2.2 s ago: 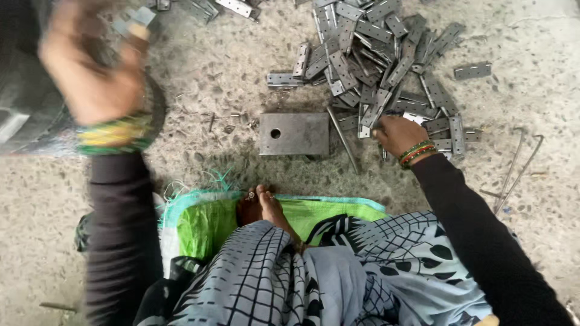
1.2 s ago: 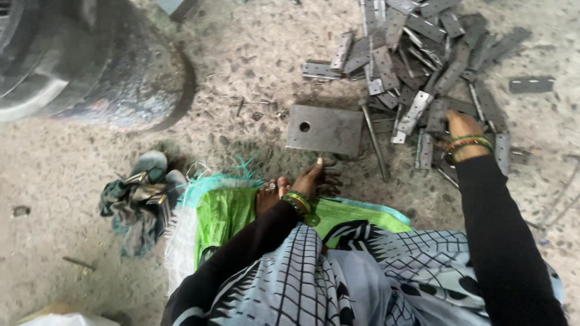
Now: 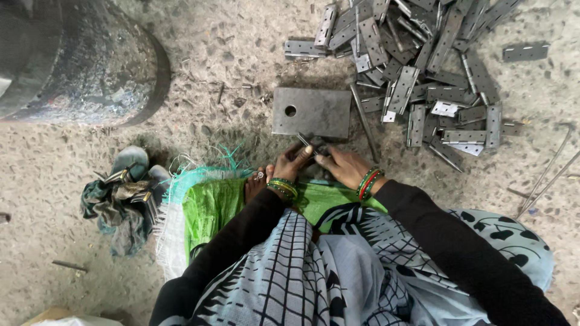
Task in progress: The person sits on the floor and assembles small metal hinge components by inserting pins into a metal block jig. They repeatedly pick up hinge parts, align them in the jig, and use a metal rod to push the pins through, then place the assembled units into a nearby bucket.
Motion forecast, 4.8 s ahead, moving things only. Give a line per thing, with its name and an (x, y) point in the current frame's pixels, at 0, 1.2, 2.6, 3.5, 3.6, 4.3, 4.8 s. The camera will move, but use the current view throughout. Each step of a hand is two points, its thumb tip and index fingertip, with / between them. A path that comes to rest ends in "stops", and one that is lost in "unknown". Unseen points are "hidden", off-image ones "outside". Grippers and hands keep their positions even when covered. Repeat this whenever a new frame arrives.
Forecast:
stack of metal hinges: (310, 158) (316, 163) (302, 164) (298, 164) (295, 166) (291, 159) (289, 151)
metal hinge: (401, 91) (401, 91) (404, 90) (344, 99) (339, 97) (310, 143) hidden
left hand: (309, 149)/(309, 139) (310, 147)/(317, 144) (290, 146)/(304, 150) (291, 149)/(297, 157) (290, 146)/(296, 152) (296, 150)/(293, 145) (299, 152)/(296, 148)
right hand: (320, 161)/(330, 158) (358, 102)/(353, 109) (391, 97)/(418, 89) (347, 96)/(346, 111) (349, 104)/(344, 125) (319, 147)/(321, 140) (414, 113)/(421, 96)

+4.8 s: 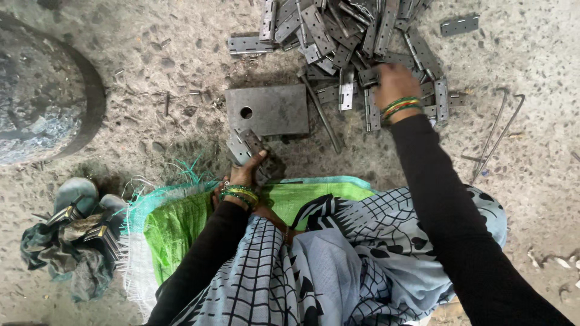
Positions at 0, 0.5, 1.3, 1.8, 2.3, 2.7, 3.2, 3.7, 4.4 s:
metal hinge: (370, 77) (389, 73) (308, 72) (272, 141) (273, 138) (259, 156) hidden hidden hidden
metal hinge: hidden hidden hidden hidden hidden hidden (394, 61) (291, 101) (271, 129)
left hand: (262, 152)/(259, 148) (261, 149)/(264, 148) (260, 146)/(259, 148) (262, 145)/(263, 149) (260, 147)/(258, 143) (248, 145)/(254, 142) (265, 149)/(261, 144) (261, 148)/(259, 143) (249, 141)/(258, 141)
right hand: (369, 92)/(373, 74) (395, 78)/(403, 67) (318, 78)/(309, 99) (283, 147)/(293, 145) (286, 138)/(294, 138) (268, 169)/(267, 152) (397, 72)/(401, 54) (311, 104)/(294, 79) (279, 141)/(283, 135)

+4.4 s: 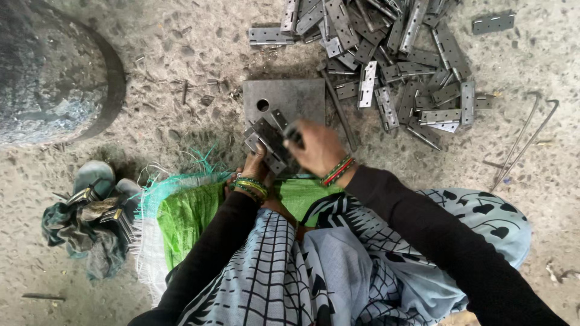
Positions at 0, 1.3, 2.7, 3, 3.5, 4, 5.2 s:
metal hinge: hidden (307, 96) (381, 52) (303, 97) (291, 115) (285, 136) hidden
right hand: (293, 143)/(298, 137) (321, 99)/(321, 80) (367, 82)/(386, 56) (314, 119)/(313, 90) (299, 130)/(306, 121) (290, 137)/(293, 129) (349, 101)/(364, 82)

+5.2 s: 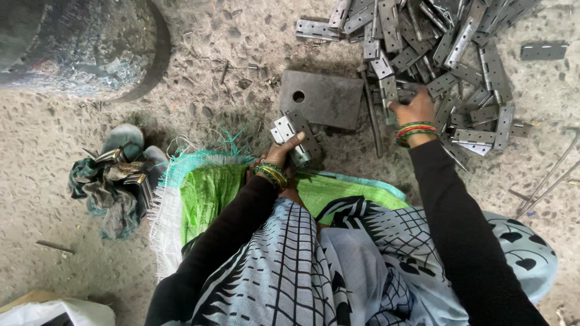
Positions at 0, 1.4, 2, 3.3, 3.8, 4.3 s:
stack of metal hinges: (295, 138) (294, 136) (284, 135) (293, 134) stops
metal hinge: (391, 98) (336, 113) (318, 139) hidden hidden hidden
metal hinge: hidden (417, 119) (417, 119) (460, 74) (344, 102) (380, 75)
right hand: (388, 100)/(407, 82) (328, 129)/(336, 115) (323, 129)/(336, 142) (434, 83)/(455, 54) (350, 116)/(360, 95) (364, 87)/(362, 82)

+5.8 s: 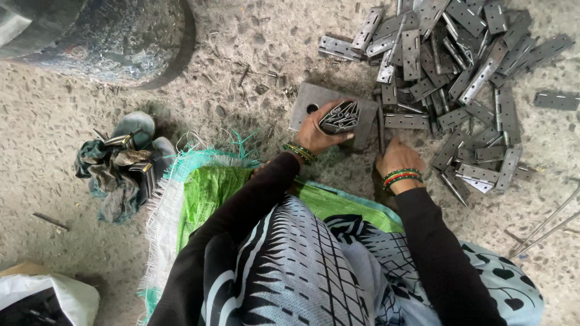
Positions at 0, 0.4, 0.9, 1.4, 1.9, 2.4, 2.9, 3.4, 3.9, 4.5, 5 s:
metal rod: (381, 129) (408, 86) (382, 100) (373, 91) (391, 94) (374, 109) (402, 136) (403, 157) stops
stack of metal hinges: (340, 118) (349, 122) (348, 118) (346, 113) (344, 115) (348, 115) (291, 129) outside hidden hidden hidden
metal hinge: hidden hidden hidden hidden hidden hidden hidden hidden (519, 127) (504, 89) (397, 91)
left hand: (351, 140)/(347, 104) (359, 138)/(361, 105) (358, 136)/(359, 103) (355, 134)/(359, 104) (351, 129)/(356, 100) (352, 134)/(358, 109) (298, 128)/(299, 122) unknown
right hand: (380, 157)/(398, 146) (415, 132)/(406, 137) (406, 152)/(396, 151) (397, 148)/(392, 149) (399, 144)/(390, 148) (381, 150)/(387, 143) (415, 150)/(428, 150) (408, 158)/(418, 148) (509, 129)/(517, 127) (500, 97)/(517, 99) (401, 109)/(408, 78)

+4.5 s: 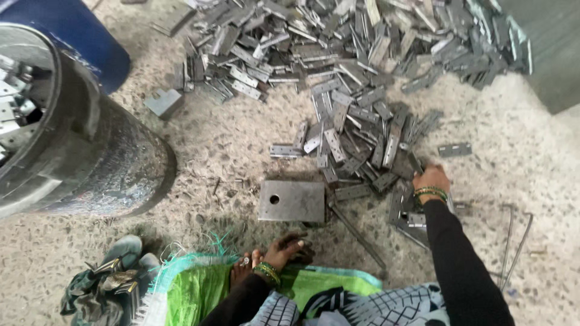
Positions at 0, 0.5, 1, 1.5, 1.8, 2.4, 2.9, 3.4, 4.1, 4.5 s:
metal hinge: (416, 165) (328, 183) (296, 225) (300, 228) (300, 225) (312, 196) (298, 222) (296, 228) (309, 252) (299, 248)
metal hinge: hidden hidden hidden hidden hidden hidden hidden hidden (405, 146) (377, 169)
left hand: (301, 243)/(304, 234) (301, 239)/(306, 233) (290, 227)/(293, 221) (288, 231)/(291, 226) (285, 230)/(290, 225) (285, 227)/(294, 222) (288, 230)/(292, 226) (287, 233)/(291, 227) (299, 243)/(303, 247) (292, 236)/(298, 240)
right hand: (416, 170)/(429, 169) (336, 195)/(331, 173) (303, 244)/(295, 223) (298, 246)/(313, 220) (304, 239)/(314, 224) (317, 214)/(320, 202) (301, 237)/(314, 237) (308, 229)/(310, 231) (395, 156)/(414, 149) (379, 185)/(387, 194)

